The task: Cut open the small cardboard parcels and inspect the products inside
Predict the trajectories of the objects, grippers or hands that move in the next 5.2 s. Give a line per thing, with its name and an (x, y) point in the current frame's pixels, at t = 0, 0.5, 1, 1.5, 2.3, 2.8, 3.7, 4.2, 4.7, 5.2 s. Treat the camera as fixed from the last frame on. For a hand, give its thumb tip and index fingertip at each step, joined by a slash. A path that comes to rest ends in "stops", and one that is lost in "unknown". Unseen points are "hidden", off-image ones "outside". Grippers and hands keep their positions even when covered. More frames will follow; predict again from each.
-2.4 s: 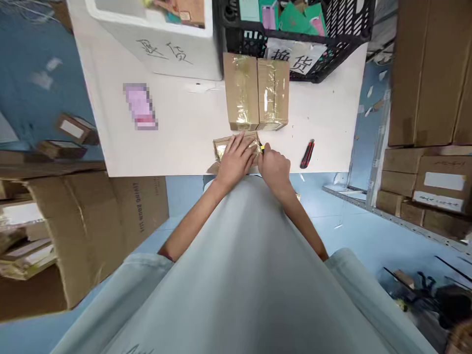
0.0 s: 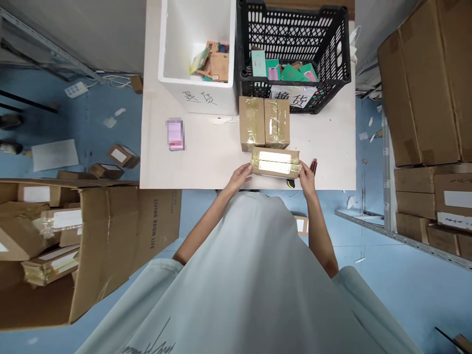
small taped cardboard parcel: (275, 163) (251, 169) (251, 165) (251, 164) (249, 167) stops
white packing sheet: hidden (243, 159) (243, 159) (243, 159) (243, 159) (243, 159) (243, 159) (243, 159) (251, 164) (252, 164)
left hand: (251, 165)/(252, 164) (233, 177)/(228, 176) (236, 177)/(229, 161) (234, 156)/(231, 142) (243, 166)/(234, 139) (222, 164)/(225, 143) (236, 170)/(236, 154) (233, 171)/(232, 155) (245, 165)/(249, 161) (243, 171)/(248, 171)
right hand: (300, 164)/(296, 159) (265, 168)/(272, 156) (267, 147)/(269, 150) (268, 151)/(270, 151) (256, 171)/(268, 157) (281, 173)/(282, 162) (263, 185)/(261, 155) stops

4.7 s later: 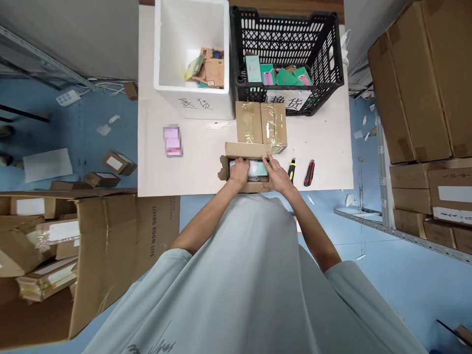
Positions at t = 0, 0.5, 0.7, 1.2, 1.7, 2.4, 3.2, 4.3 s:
small taped cardboard parcel: (248, 170) (247, 170) (247, 169) (247, 169) (249, 169) (247, 166) (248, 170) (233, 187)
white packing sheet: (251, 169) (252, 169) (247, 166) (248, 114) (268, 120) (236, 121) stops
left hand: (244, 169)/(248, 165) (243, 175)/(247, 175) (239, 172)/(244, 171) (240, 133)/(243, 130) (252, 131)/(257, 129) (246, 172)/(250, 166) (246, 174)/(249, 163) (232, 130)/(229, 129)
right hand: (263, 186)/(260, 157) (263, 186)/(260, 157) (263, 186)/(261, 157) (263, 186)/(261, 156) (260, 187)/(260, 156) (263, 187)/(262, 155) (259, 184)/(265, 151) (257, 161)/(273, 130)

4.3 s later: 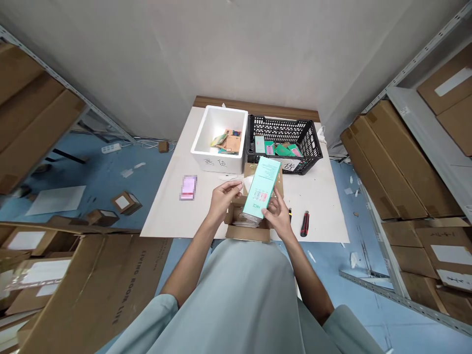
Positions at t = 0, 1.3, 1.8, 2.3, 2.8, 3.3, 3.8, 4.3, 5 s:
green and pink product box: (261, 188) (266, 195) (269, 201) (269, 206) (271, 210) (275, 208) (269, 211) (261, 215) (260, 203)
left hand: (245, 185)/(242, 184) (255, 191)/(256, 192) (250, 189)/(247, 192) (251, 191)/(247, 196) (250, 200)/(246, 207) (251, 198)/(244, 206) (247, 197)/(257, 198) (255, 205)/(250, 189) (251, 199)/(237, 173)
right hand: (261, 208)/(273, 185) (278, 214)/(267, 209) (281, 219)/(265, 210) (282, 226)/(266, 213) (276, 235)/(273, 217) (271, 233)/(271, 212) unknown

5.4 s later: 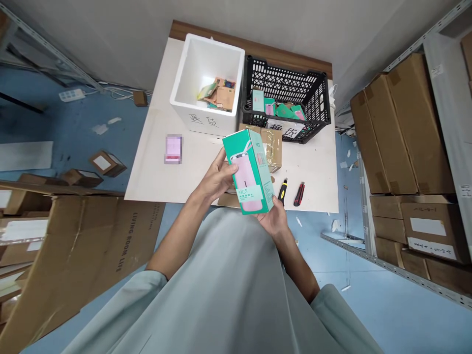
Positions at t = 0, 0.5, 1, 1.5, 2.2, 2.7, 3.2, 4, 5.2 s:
white packing sheet: (252, 146) (252, 146) (252, 146) (252, 146) (252, 146) (252, 146) (252, 146) (252, 146) (257, 136)
green and pink product box: (249, 172) (248, 169) (251, 168) (254, 172) (251, 169) (251, 169) (244, 174) (256, 147) (269, 99)
left hand: (240, 166)/(241, 145) (245, 169)/(231, 131) (247, 169)/(229, 135) (243, 176)/(251, 165) (248, 197)/(245, 158) (241, 186)/(232, 134) (235, 148)/(238, 157) (253, 147)/(251, 139) (229, 149)/(231, 146)
right hand: (269, 194)/(258, 186) (250, 207)/(263, 188) (248, 202)/(262, 185) (273, 196)/(261, 190) (250, 202)/(257, 175) (243, 207)/(246, 184) (249, 185)/(250, 164) (265, 148)/(263, 141) (264, 147)/(261, 150)

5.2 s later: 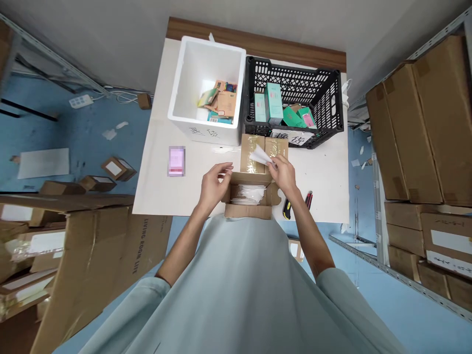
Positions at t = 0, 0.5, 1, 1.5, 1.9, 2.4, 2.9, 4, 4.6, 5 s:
small taped cardboard parcel: (249, 196) (249, 204) (248, 205) (259, 237) (285, 335) outside hidden hidden hidden hidden
white packing sheet: (260, 156) (245, 209) (249, 205) (260, 237) (286, 331) hidden hidden hidden hidden hidden
small taped cardboard parcel: (252, 152) (252, 152) (252, 152) (252, 152) (252, 152) (252, 152) (252, 152) (237, 181) (239, 195) (225, 201)
left hand: (230, 171)/(233, 165) (230, 195)/(221, 181) (234, 206)/(226, 194) (238, 227)/(242, 204) (267, 313)/(279, 281) outside (258, 244)/(265, 230) (219, 181)/(208, 169) (223, 209)/(219, 188) (210, 202)/(210, 191)
right hand: (269, 163)/(266, 164) (267, 196)/(269, 186) (264, 214)/(270, 197) (265, 264)/(284, 245) outside/(294, 351) outside (286, 252)/(293, 244) (243, 201)/(239, 185) (253, 209)/(267, 197) (254, 204)/(261, 196)

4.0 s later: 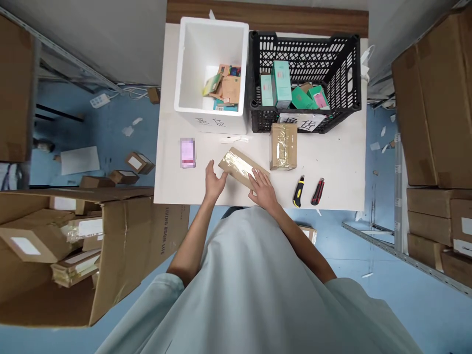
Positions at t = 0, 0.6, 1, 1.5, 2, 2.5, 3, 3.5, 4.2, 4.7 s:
small taped cardboard parcel: (244, 169) (253, 179) (244, 183) (241, 178) (239, 178) (238, 178) (237, 184) stops
left hand: (227, 170)/(216, 159) (233, 197)/(228, 177) (220, 191)/(220, 180) (221, 191)/(220, 179) (215, 185)/(217, 180) (215, 194)/(217, 187) (211, 187)/(214, 184) (211, 192)/(211, 183) (216, 193)/(219, 186) (217, 189)/(218, 187)
right hand: (252, 190)/(247, 173) (262, 197)/(276, 185) (262, 192)/(269, 184) (253, 188)/(258, 185) (254, 190)/(255, 188) (252, 195)/(253, 190) (254, 185)/(256, 187) (262, 190)/(264, 185) (254, 193)/(254, 189) (251, 189)/(254, 189)

